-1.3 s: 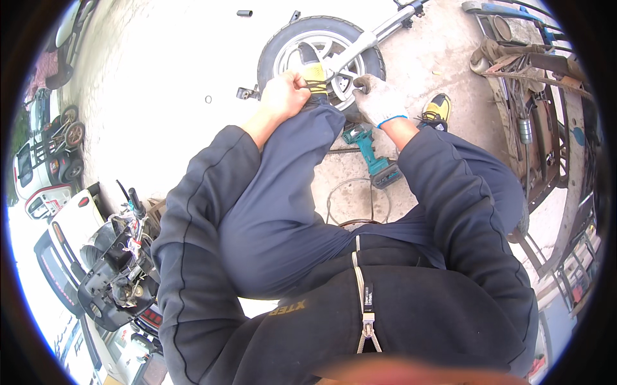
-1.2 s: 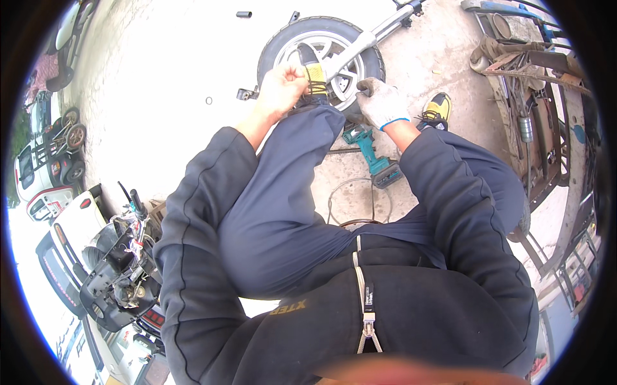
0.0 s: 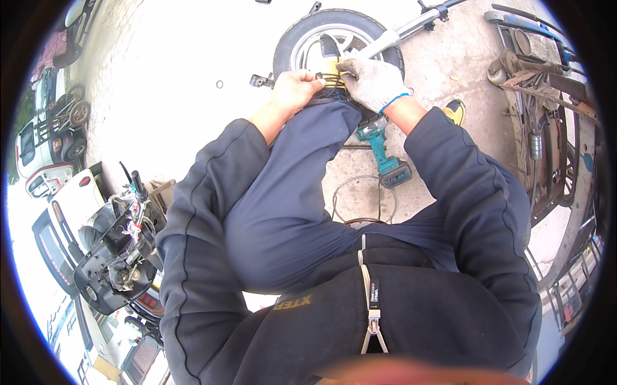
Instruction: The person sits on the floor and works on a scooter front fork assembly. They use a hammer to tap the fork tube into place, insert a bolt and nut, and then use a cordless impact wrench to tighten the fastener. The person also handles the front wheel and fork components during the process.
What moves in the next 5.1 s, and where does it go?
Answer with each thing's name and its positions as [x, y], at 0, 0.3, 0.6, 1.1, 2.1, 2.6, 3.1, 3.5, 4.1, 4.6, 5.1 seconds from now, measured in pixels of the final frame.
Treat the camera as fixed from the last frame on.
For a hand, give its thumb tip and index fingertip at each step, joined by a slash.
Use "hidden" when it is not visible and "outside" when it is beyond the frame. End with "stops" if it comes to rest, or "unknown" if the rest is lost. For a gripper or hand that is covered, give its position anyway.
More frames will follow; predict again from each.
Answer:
left hand: [324, 84]/[321, 86] [324, 89]/[325, 88] [317, 86]/[323, 81] [319, 85]/[318, 74] [323, 91]/[321, 80] [322, 92]/[321, 84] [329, 94]/[326, 81] [324, 88]/[321, 74] [319, 92]/[318, 75] stops
right hand: [348, 75]/[341, 65] [336, 83]/[328, 72] [333, 82]/[328, 76] [335, 78]/[330, 72] [331, 81]/[328, 73] [330, 80]/[327, 74] [331, 81]/[328, 75] [333, 81]/[329, 74] [328, 85]/[331, 81] [329, 87]/[332, 81] [327, 90]/[326, 84]

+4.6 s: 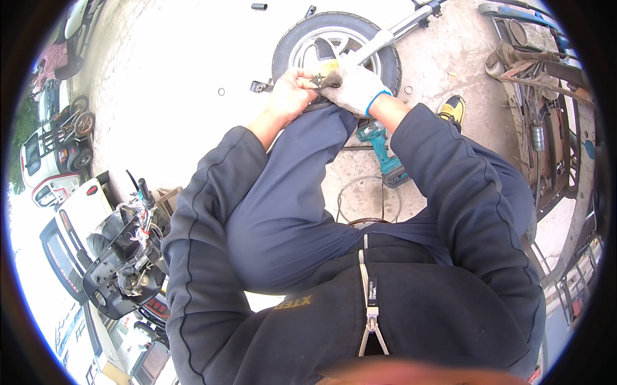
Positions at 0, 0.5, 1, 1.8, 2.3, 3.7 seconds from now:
left hand: [314, 94]/[311, 77] [318, 96]/[313, 80] [315, 99]/[307, 83] [308, 100]/[309, 100] [311, 102]/[315, 98] [311, 99]/[310, 102]
right hand: [326, 90]/[329, 84] [324, 93]/[324, 87] [325, 94]/[326, 88] [333, 93]/[331, 87] [332, 97]/[329, 91] [340, 81]/[339, 77]

